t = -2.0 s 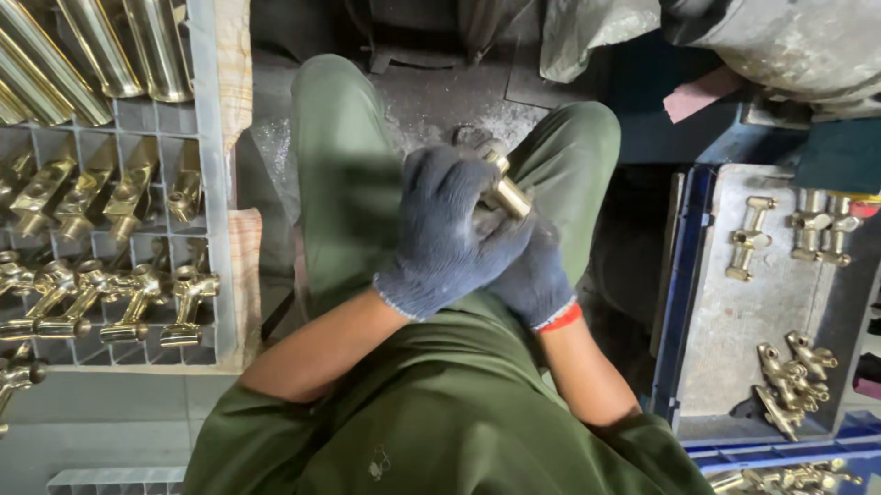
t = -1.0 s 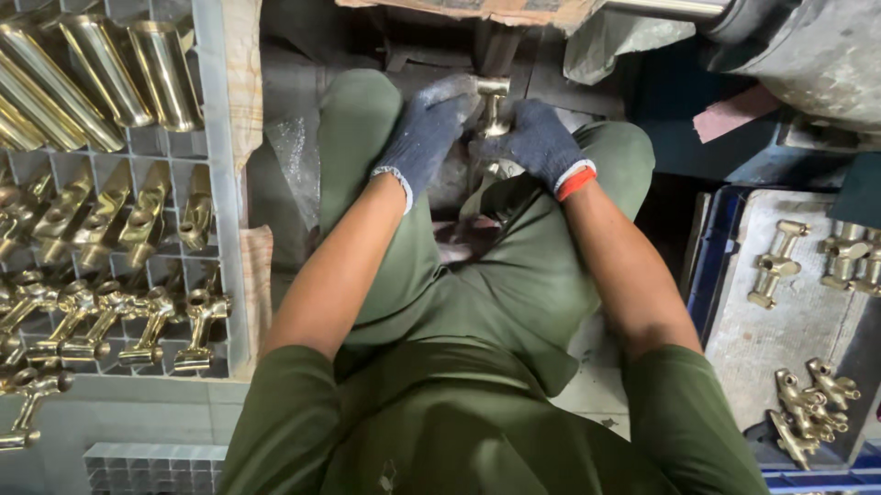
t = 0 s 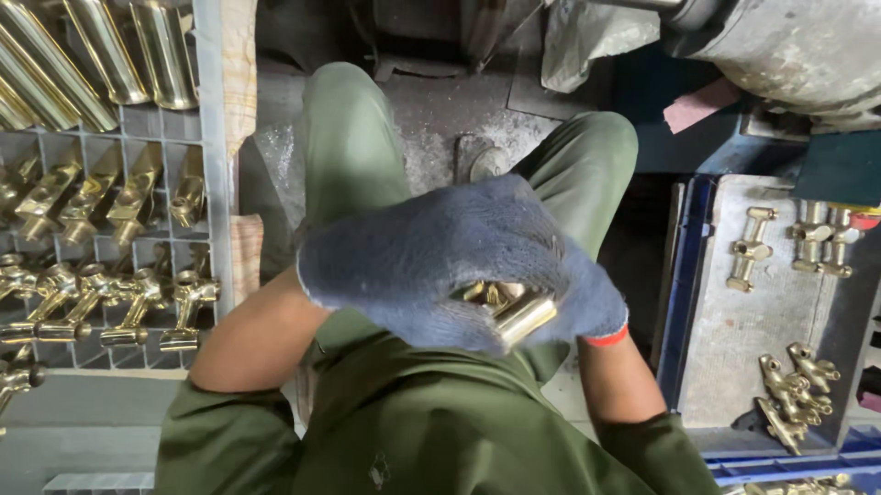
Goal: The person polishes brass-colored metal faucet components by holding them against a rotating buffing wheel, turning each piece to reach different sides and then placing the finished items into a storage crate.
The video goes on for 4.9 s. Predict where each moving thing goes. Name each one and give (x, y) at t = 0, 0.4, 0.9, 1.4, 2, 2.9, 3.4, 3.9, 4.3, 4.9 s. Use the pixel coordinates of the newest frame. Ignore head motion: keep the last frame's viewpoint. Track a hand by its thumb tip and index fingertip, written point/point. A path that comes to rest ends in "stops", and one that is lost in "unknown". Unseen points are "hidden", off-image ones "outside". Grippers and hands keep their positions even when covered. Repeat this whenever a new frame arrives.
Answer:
brass cross-shaped faucet body: (504, 300) (505, 83) (474, 128) (445, 158) (369, 277) (92, 389) outside outside outside (9, 421)
left hand: (508, 337)/(553, 283) (474, 94)/(475, 66) (454, 84)/(452, 93) (460, 179)/(445, 158) (393, 308)/(334, 261) unknown
right hand: (503, 330)/(495, 222) (483, 119)/(522, 48) (470, 134)/(461, 122) (449, 196)/(462, 150) (350, 277)/(359, 244) (455, 199)/(456, 197) (448, 202)/(453, 202) (450, 204)/(455, 204) (446, 205)/(448, 202) (446, 206)/(447, 201)

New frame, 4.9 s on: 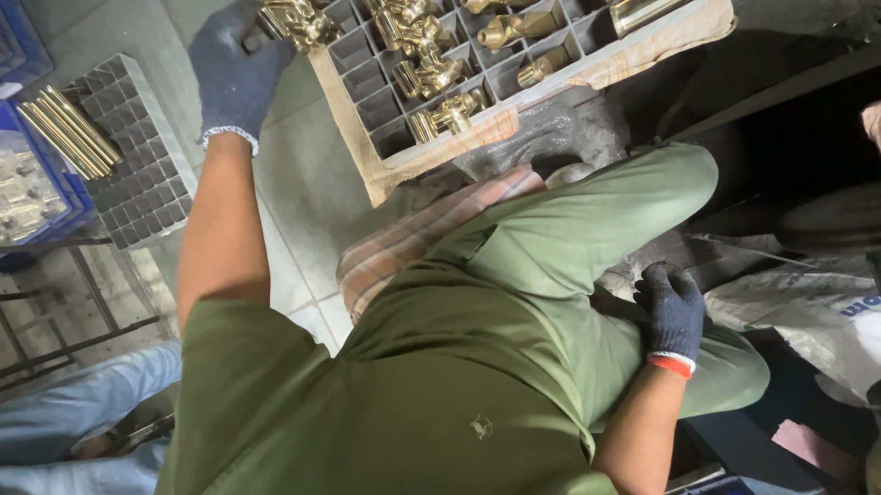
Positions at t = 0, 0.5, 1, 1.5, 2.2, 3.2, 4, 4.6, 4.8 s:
brass cross-shaped faucet body: (286, 14) (293, 21) (295, 24) (298, 28) (293, 20) hidden hidden hidden hidden
left hand: (285, 51)/(268, 32) (291, 61)/(269, 14) (287, 59)/(274, 37) (283, 59)/(271, 54) (268, 42)/(253, 43) (266, 48)/(230, 10) outside/(191, 5) (557, 163)/(552, 159) (679, 315)/(707, 292)
right hand: (654, 270)/(651, 266) (656, 267)/(654, 263) (655, 265)/(652, 263) (656, 264)/(653, 264) (654, 264)/(652, 261) (653, 269)/(650, 267) (650, 277)/(648, 275) (646, 291)/(645, 288) (667, 305)/(684, 297)

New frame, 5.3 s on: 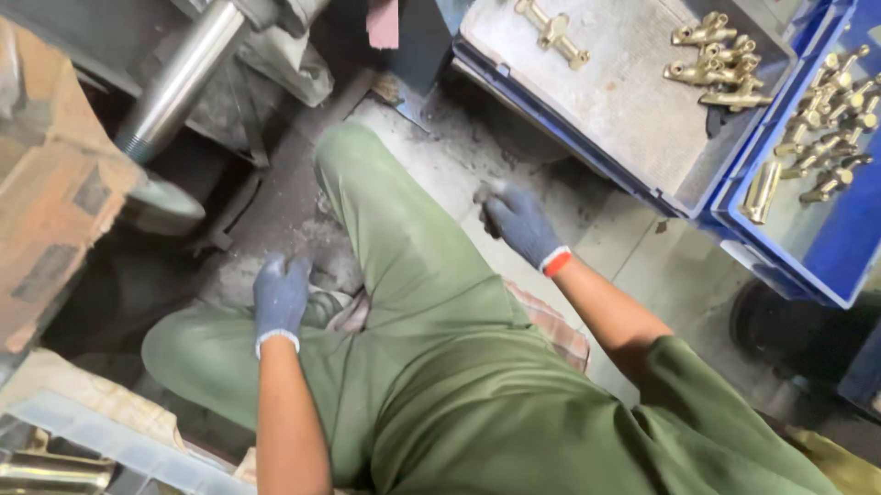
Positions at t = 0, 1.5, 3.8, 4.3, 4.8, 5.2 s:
brass cross-shaped faucet body: hidden hidden hidden (525, 118) (272, 212) (188, 143)
left hand: (303, 258)/(291, 263) (310, 216)/(301, 221) (328, 224)/(320, 223) (368, 160)/(345, 132) (227, 229)/(229, 225) (148, 155)/(152, 160)
right hand: (486, 196)/(474, 202) outside unknown

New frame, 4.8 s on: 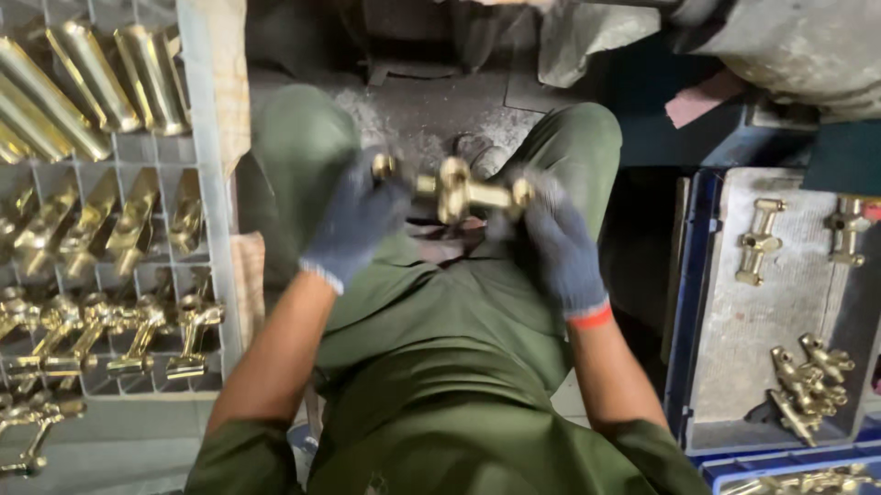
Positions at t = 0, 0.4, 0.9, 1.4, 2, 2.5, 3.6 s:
brass cross-shaped faucet body: (456, 191) (433, 66) (458, 82) (447, 92) (479, 117) (481, 89) (462, 89)
left hand: (413, 176)/(414, 170) (395, 47)/(389, 49) (452, 104)/(423, 39) (440, 76)/(439, 63) (421, 112)/(433, 70) (434, 68)/(435, 73) (446, 129)/(448, 144)
right hand: (532, 209)/(526, 190) (497, 63)/(482, 54) (465, 96)/(454, 88) (452, 124)/(446, 124) (511, 133)/(497, 125) (524, 89)/(518, 92) (500, 24)/(489, 41)

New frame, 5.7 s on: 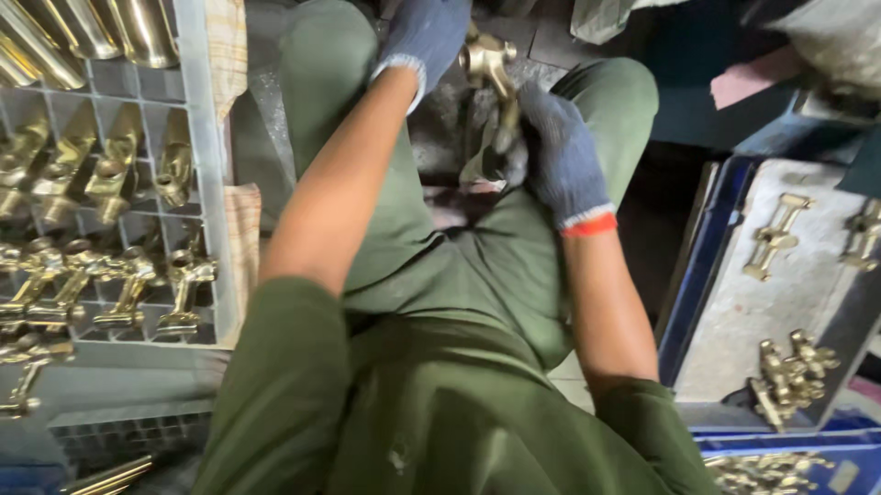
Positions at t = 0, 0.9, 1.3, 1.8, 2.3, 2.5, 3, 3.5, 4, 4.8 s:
brass cross-shaped faucet body: (487, 58) (545, 202) (542, 74) (519, 58) (526, 188) (525, 219) (509, 191) (522, 51) (490, 82) (553, 230)
right hand: (528, 95)/(504, 125) (585, 229)/(574, 192) (598, 80)/(581, 90) (588, 50)/(581, 68) (585, 185)/(566, 153) (554, 208)/(554, 173) (586, 180)/(550, 165) (593, 36)/(575, 59) (567, 69)/(545, 65) (583, 243)/(610, 173)

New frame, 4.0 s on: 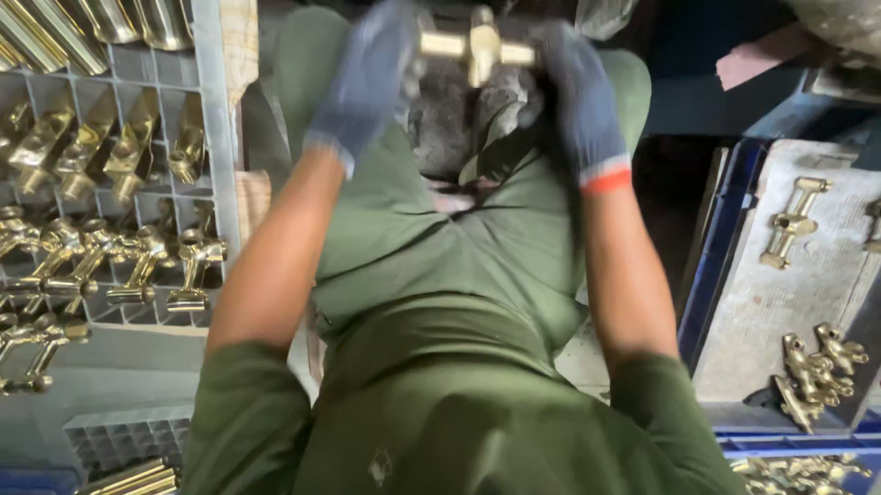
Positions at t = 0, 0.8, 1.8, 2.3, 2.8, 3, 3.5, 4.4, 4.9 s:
brass cross-shaped faucet body: (482, 47) (540, 184) (503, 5) (486, 19) (491, 46) (544, 64) (528, 8) (527, 18) (527, 20)
left hand: (408, 55)/(414, 24) (532, 208)/(547, 151) (473, 23)/outside (480, 0)/outside unknown
right hand: (557, 30)/(537, 29) (571, 197)/(598, 127) (538, 0)/outside (479, 57)/(475, 56) (514, 94)/(498, 85) (585, 77)/(578, 61) (584, 25)/outside outside (533, 15)/outside

